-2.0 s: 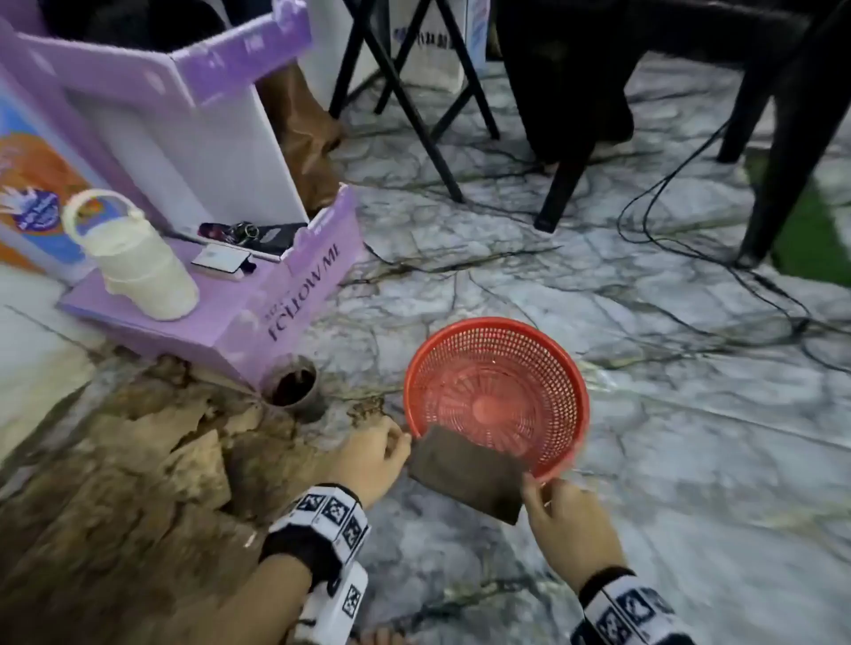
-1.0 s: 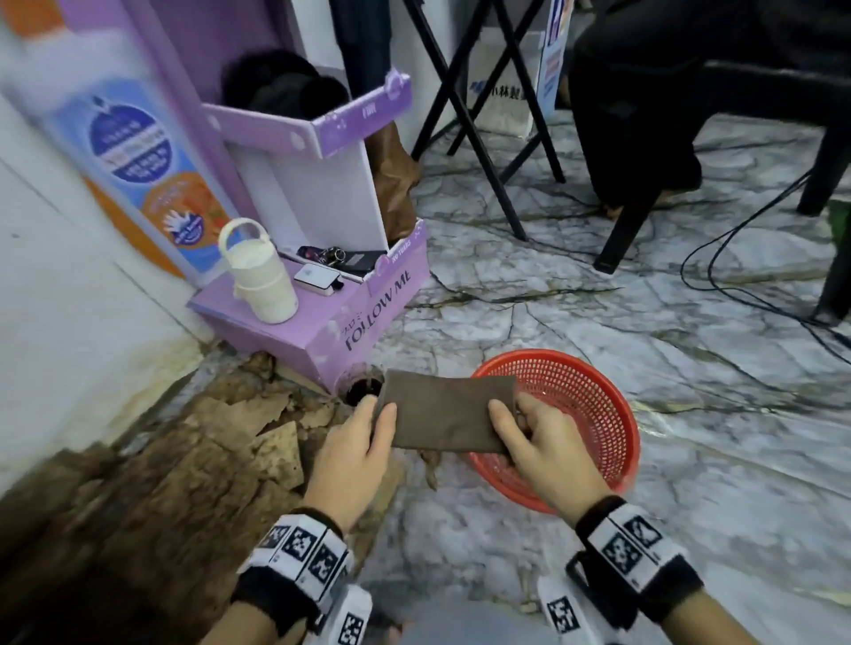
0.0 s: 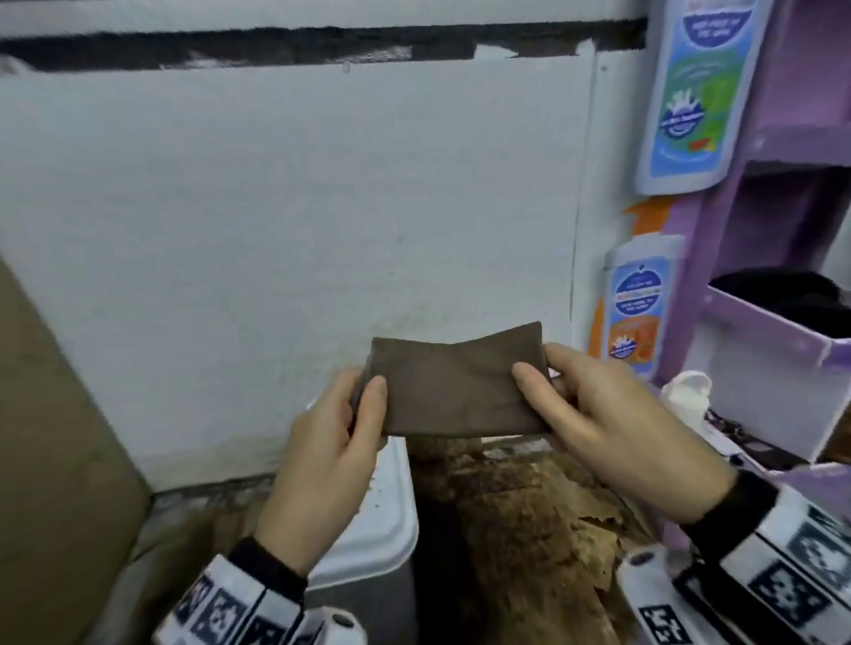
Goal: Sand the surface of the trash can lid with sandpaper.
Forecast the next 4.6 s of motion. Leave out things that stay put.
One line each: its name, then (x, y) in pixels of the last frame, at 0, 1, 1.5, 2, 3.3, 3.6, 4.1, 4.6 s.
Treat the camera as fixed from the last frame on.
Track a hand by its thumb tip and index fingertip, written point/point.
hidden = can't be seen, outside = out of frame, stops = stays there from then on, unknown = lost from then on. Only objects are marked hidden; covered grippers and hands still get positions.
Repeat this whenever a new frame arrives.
folded brown sandpaper: (456, 386) (372, 488) (354, 487) (357, 474) (367, 470) (369, 407) (371, 438) (374, 449)
gray trash can with white lid: (366, 539) (366, 539) (366, 539) (373, 518) stops
left hand: (384, 382)/(388, 424) (363, 439)/(350, 442) (307, 475)/(298, 452) (328, 547)/(283, 470) (337, 567)/(292, 477) (332, 554)/(285, 470) stops
right hand: (517, 368)/(541, 399) (364, 514)/(398, 552) (349, 492)/(353, 456) (344, 489)/(364, 440) (352, 486)/(358, 437) (357, 419)/(359, 388) (362, 453)/(362, 415) (361, 464)/(361, 422)

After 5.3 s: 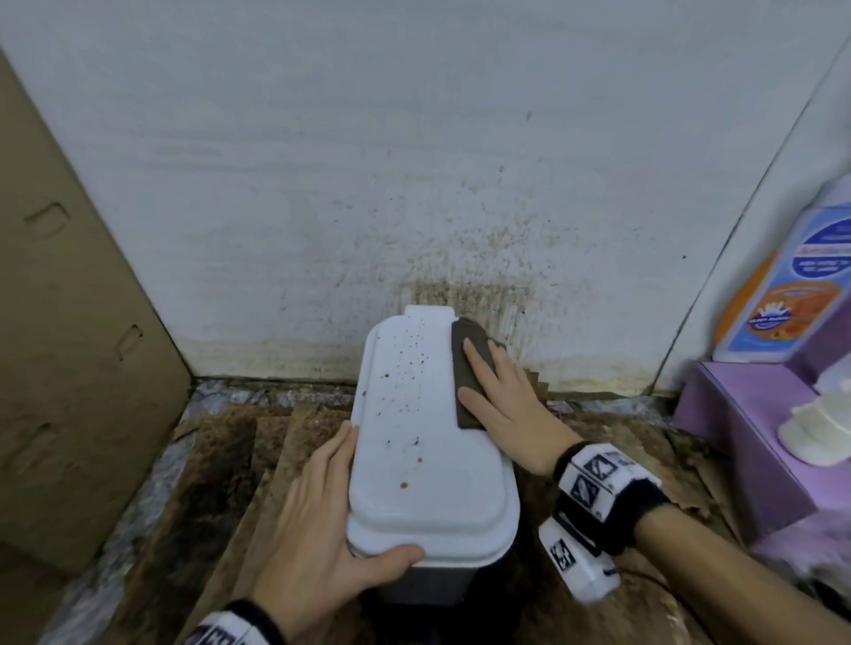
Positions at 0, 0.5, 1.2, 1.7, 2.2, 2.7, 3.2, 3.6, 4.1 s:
folded brown sandpaper: (475, 372) (475, 465) (454, 334) (477, 480) (465, 354) (468, 399) (463, 445) (466, 440) (390, 454)
gray trash can with white lid: (432, 459) (425, 458) (430, 452) (423, 452) (429, 452) (427, 459) (420, 467) (418, 471) (424, 468)
left hand: (420, 555)/(361, 415) (419, 552)/(358, 418) (419, 551)/(353, 405) (420, 558)/(354, 410) (416, 546)/(356, 409) (418, 553)/(359, 414) (420, 555)/(359, 420) (412, 565)/(352, 421) (405, 562)/(300, 417)
right hand: (458, 390)/(466, 341) (454, 498)/(466, 416) (443, 338)/(449, 304) (446, 504)/(451, 472) (446, 359)/(453, 320) (445, 406)/(456, 358) (449, 447)/(455, 382) (437, 443)/(449, 385) (340, 465)/(361, 402)

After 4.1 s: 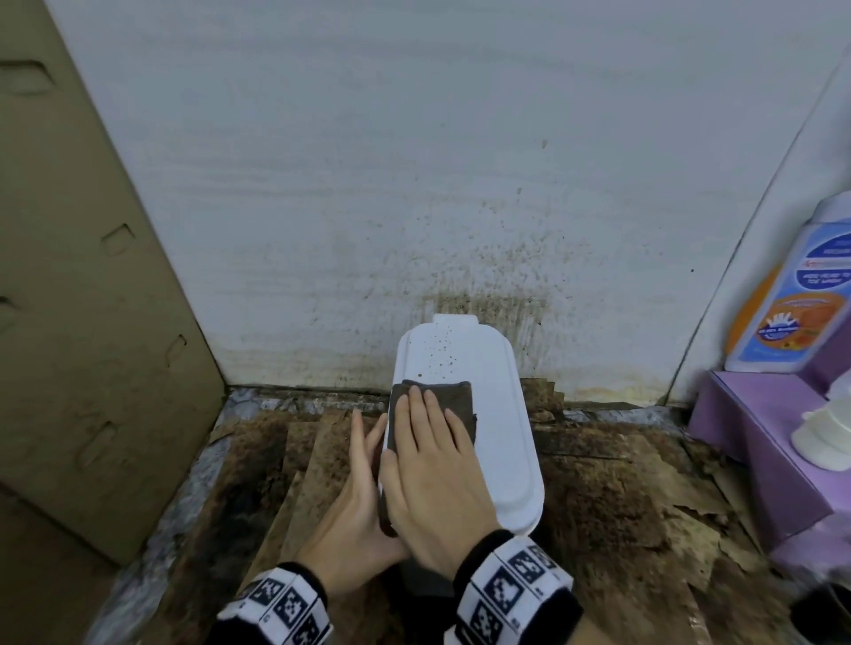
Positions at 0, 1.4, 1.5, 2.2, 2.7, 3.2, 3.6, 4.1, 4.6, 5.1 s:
folded brown sandpaper: (431, 442) (433, 426) (431, 411) (434, 365) (430, 420) (436, 341) (434, 348) (425, 410) (433, 341) (437, 345)
gray trash can with white lid: (463, 452) (470, 444) (468, 443) (460, 443) (464, 442) (455, 438) (456, 442) (464, 442) (455, 435) (454, 442)
left hand: (447, 535)/(353, 407) (462, 423)/(443, 366) (461, 408)/(442, 356) (450, 363)/(434, 327) (454, 415)/(436, 365) (455, 331)/(433, 310) (447, 341)/(443, 314) (453, 410)/(446, 362) (453, 334)/(448, 309) (456, 330)/(448, 322)
right hand: (389, 448)/(403, 397) (516, 462)/(538, 409) (518, 459)/(536, 405) (511, 459)/(531, 408) (508, 459)/(527, 407) (504, 456)/(528, 406) (505, 459)/(523, 407) (508, 459)/(528, 409) (506, 453)/(522, 404) (501, 456)/(519, 410)

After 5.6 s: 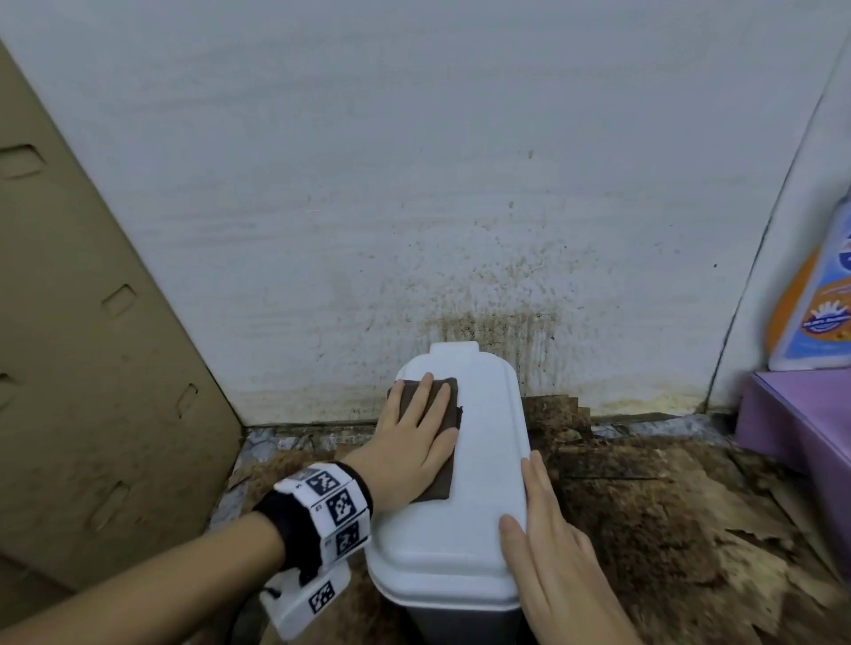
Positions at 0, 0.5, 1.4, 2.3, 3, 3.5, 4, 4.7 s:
folded brown sandpaper: (425, 436) (455, 368) (457, 458) (451, 442) (428, 431) (425, 468) (465, 490) (478, 494)
gray trash can with white lid: (452, 495) (454, 490) (457, 497) (454, 505) (452, 519) (457, 515) (448, 513) (456, 507)
left hand: (432, 430)/(432, 426) (480, 359)/(472, 333) (492, 465)/(490, 408) (484, 443)/(479, 393) (459, 424)/(445, 380) (455, 465)/(441, 411) (515, 489)/(488, 428) (411, 468)/(406, 429)
right hand: (504, 507)/(522, 447) (502, 505)/(522, 446) (506, 513)/(525, 448) (504, 519)/(523, 451) (509, 535)/(520, 459) (503, 530)/(520, 457) (522, 517)/(509, 458) (444, 516)/(467, 470)

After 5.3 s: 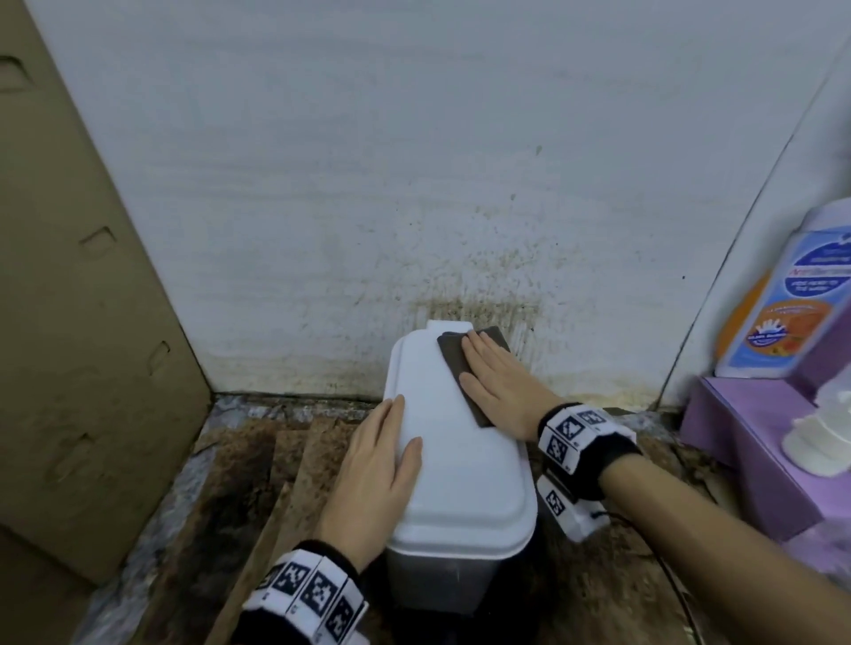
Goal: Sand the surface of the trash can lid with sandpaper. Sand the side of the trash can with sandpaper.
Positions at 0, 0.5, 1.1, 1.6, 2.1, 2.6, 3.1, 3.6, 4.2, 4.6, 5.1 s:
folded brown sandpaper: (480, 374) (482, 361) (496, 476) (496, 470) (518, 463) (518, 453) (454, 452) (422, 464) (402, 399) (401, 360) (389, 454)
gray trash can with white lid: (455, 465) (459, 462) (451, 465) (451, 465) (454, 470) (448, 472) (399, 465) (389, 462) (370, 453) stops
left hand: (415, 433)/(400, 385) (412, 433)/(408, 386) (419, 434)/(405, 391) (411, 439)/(404, 389) (410, 440)/(404, 395) (413, 440)/(411, 408) (429, 451)/(421, 393) (390, 431)/(379, 391) (367, 426)/(370, 376) (362, 428)/(365, 378) (362, 432)/(368, 381)
right hand: (462, 375)/(467, 340) (467, 359)/(473, 329) (480, 475)/(493, 414) (487, 467)/(508, 409) (520, 454)/(530, 415) (503, 467)/(522, 419) (447, 462)/(462, 408) (418, 465)/(425, 422) (393, 403)/(410, 367) (388, 353)/(406, 325) (386, 452)/(401, 403)

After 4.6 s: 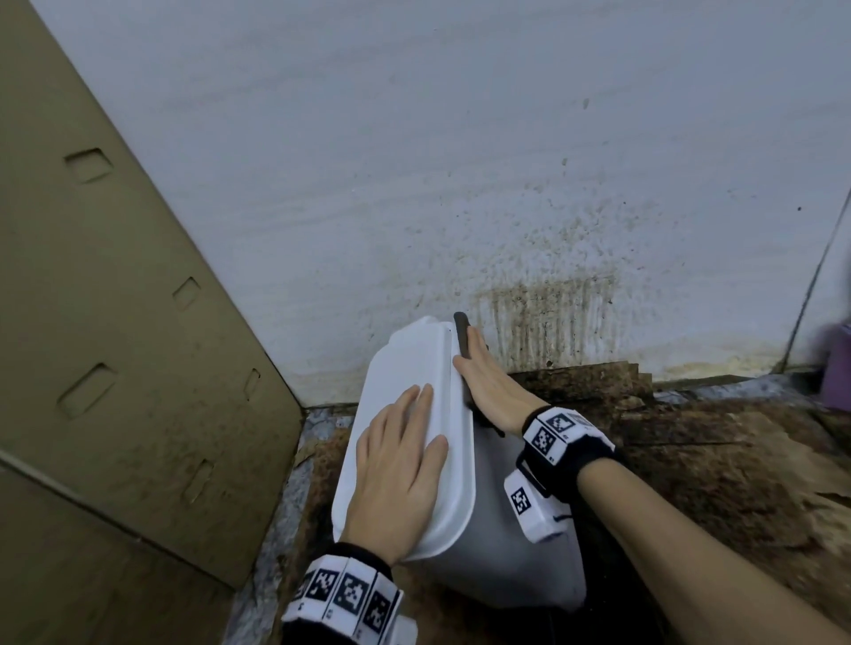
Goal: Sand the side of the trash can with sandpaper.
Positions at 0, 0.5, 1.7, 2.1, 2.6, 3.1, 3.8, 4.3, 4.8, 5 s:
folded brown sandpaper: (468, 359) (470, 461) (478, 377) (483, 457) (487, 480) (537, 525) (482, 485) (547, 532) (477, 485) (477, 484)
left hand: (438, 437)/(433, 384) (438, 441)/(437, 387) (450, 435)/(447, 381) (447, 436)/(446, 382) (439, 439)/(435, 387) (439, 448)/(426, 390) (431, 449)/(417, 393) (427, 451)/(414, 394) (422, 453)/(412, 395) (420, 453)/(410, 395)
right hand: (453, 354)/(469, 322) (466, 460)/(474, 407) (471, 365)/(462, 338) (486, 443)/(482, 397) (487, 477)/(489, 432) (541, 519)/(543, 485) (483, 491)/(478, 444) (555, 526)/(552, 491) (478, 477)/(475, 431) (479, 486)/(476, 439)

